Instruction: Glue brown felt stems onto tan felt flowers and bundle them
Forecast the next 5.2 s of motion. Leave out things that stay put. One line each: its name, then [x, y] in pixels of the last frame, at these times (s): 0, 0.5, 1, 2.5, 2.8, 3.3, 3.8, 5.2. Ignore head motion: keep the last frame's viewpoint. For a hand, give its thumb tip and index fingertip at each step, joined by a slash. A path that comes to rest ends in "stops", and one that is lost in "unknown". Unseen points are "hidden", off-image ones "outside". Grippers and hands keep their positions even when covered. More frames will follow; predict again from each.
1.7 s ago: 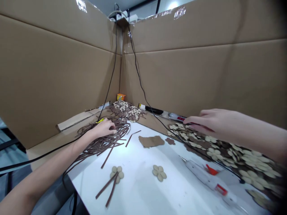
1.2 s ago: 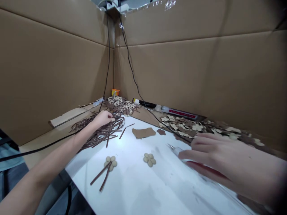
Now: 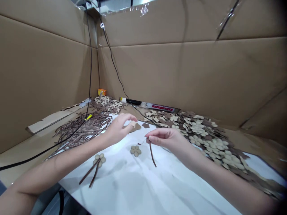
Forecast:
brown felt stem: [149, 143] [150, 142] [143, 139] [140, 141] [138, 142] [138, 143] [135, 144] [134, 153]
left hand: [133, 124]/[136, 123] [154, 139]/[152, 147] [147, 140]/[146, 147] [137, 136]/[141, 141] [139, 136]/[140, 140] [143, 138]/[139, 141] [141, 138]/[137, 143] [137, 152]/[132, 156]
right hand: [146, 136]/[145, 137] [146, 132]/[144, 136] [141, 131]/[139, 134] [140, 133]/[140, 140] [139, 134]/[139, 140] [140, 134]/[142, 141] [141, 134]/[141, 142] [137, 150]/[137, 156]

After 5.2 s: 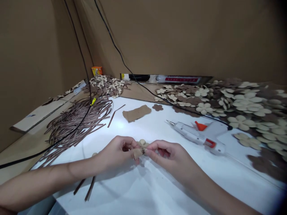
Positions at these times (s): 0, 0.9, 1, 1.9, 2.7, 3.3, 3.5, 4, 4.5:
brown felt stem: [142, 152] [143, 149] [142, 148] [142, 149] [141, 151] [140, 151] [140, 150] [140, 149] [135, 146]
left hand: [147, 153]/[140, 157] [146, 149]/[141, 155] [145, 149]/[140, 154] [142, 147]/[137, 151] [141, 148]/[137, 151] [142, 148]/[138, 151] [140, 147]/[138, 151] [139, 147]/[136, 151] [136, 137]/[133, 129]
right hand: [145, 149]/[146, 156] [146, 145]/[149, 154] [147, 146]/[147, 153] [148, 146]/[149, 153] [150, 148]/[152, 152] [157, 155]/[143, 150] [157, 155]/[144, 150] [160, 156]/[145, 150] [159, 153]/[144, 149]

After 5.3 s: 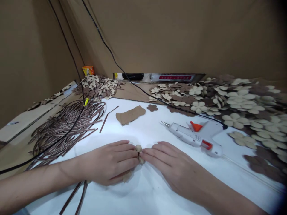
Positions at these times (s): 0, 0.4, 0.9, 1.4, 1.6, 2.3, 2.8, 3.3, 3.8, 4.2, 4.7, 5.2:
white hot glue gun: [197, 137] [197, 137] [197, 137] [197, 137] [197, 137] [197, 137] [197, 137] [197, 137] [197, 137] [193, 143] [236, 173] [225, 180]
tan felt flower: [139, 153] [139, 153] [140, 153] [139, 153] [136, 152] [131, 154] stops
tan felt flower with brown back: [152, 107] [152, 107] [152, 107] [152, 107] [152, 107] [152, 108] [150, 101] [159, 157] stops
left hand: [131, 172]/[141, 164] [131, 169]/[140, 161] [128, 174]/[140, 164] [130, 173]/[139, 165] [127, 173]/[138, 166] [124, 173]/[135, 169] [121, 171]/[131, 167] [121, 169]/[135, 166] [125, 173]/[141, 163] [144, 199]/[154, 165] [140, 195]/[153, 166] [150, 197]/[156, 164]
right hand: [159, 160]/[142, 156] [154, 164]/[141, 155] [158, 162]/[143, 157] [159, 166]/[143, 161] [179, 157]/[160, 151] [156, 109]/[152, 107] [154, 98]/[149, 102] [153, 146]/[145, 138] [215, 116]/[183, 113] [225, 139]/[192, 128] [232, 173]/[215, 158] [224, 182]/[209, 168]

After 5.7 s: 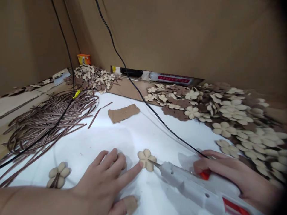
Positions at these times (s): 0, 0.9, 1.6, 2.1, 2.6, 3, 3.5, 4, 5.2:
white hot glue gun: [202, 191] [197, 191] [196, 190] [186, 166] [180, 149] [175, 138] [170, 139] stops
brown felt stem: [99, 109] [99, 109] [99, 109] [99, 109] [99, 109] [99, 109] [99, 109] [99, 115] [102, 103]
left hand: [131, 195]/[142, 165] [129, 195]/[141, 165] [132, 197]/[141, 166] [133, 197]/[140, 167] [126, 198]/[133, 172] [119, 190]/[129, 161] [120, 193]/[126, 159] [125, 172]/[129, 155] [125, 169]/[129, 154]

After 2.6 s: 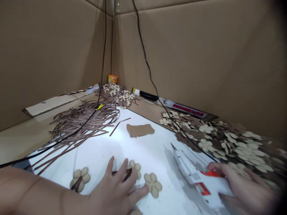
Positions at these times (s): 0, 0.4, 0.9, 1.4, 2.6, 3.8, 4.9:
white hot glue gun: [193, 181] [189, 168] [184, 166] stops
brown felt stem: [119, 122] [119, 122] [119, 122] [118, 127] [123, 117] [134, 106] [189, 153]
left hand: [140, 210]/[147, 186] [134, 199]/[145, 175] [136, 200]/[144, 172] [139, 185]/[144, 170] [139, 182]/[144, 169] [138, 175]/[144, 168] [132, 191]/[144, 177]

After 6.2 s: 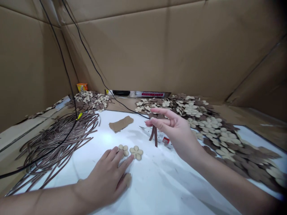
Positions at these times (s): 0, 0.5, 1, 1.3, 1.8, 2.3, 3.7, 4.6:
brown felt stem: [154, 129] [152, 123] [153, 127] [158, 125] [151, 132] [138, 154] [140, 147] [137, 142]
left hand: [128, 174]/[134, 157] [126, 175]/[133, 157] [124, 168]/[132, 147] [123, 167]/[132, 148] [121, 140]/[127, 137] [143, 143]/[142, 147] [139, 141]/[145, 156] [135, 137]/[143, 144]
right hand: [150, 117]/[149, 110] [155, 115]/[154, 115] [155, 118]/[154, 116] [158, 114]/[160, 111] [151, 122]/[150, 119] [140, 136]/[137, 135] [139, 137]/[142, 143] [139, 134]/[141, 145]

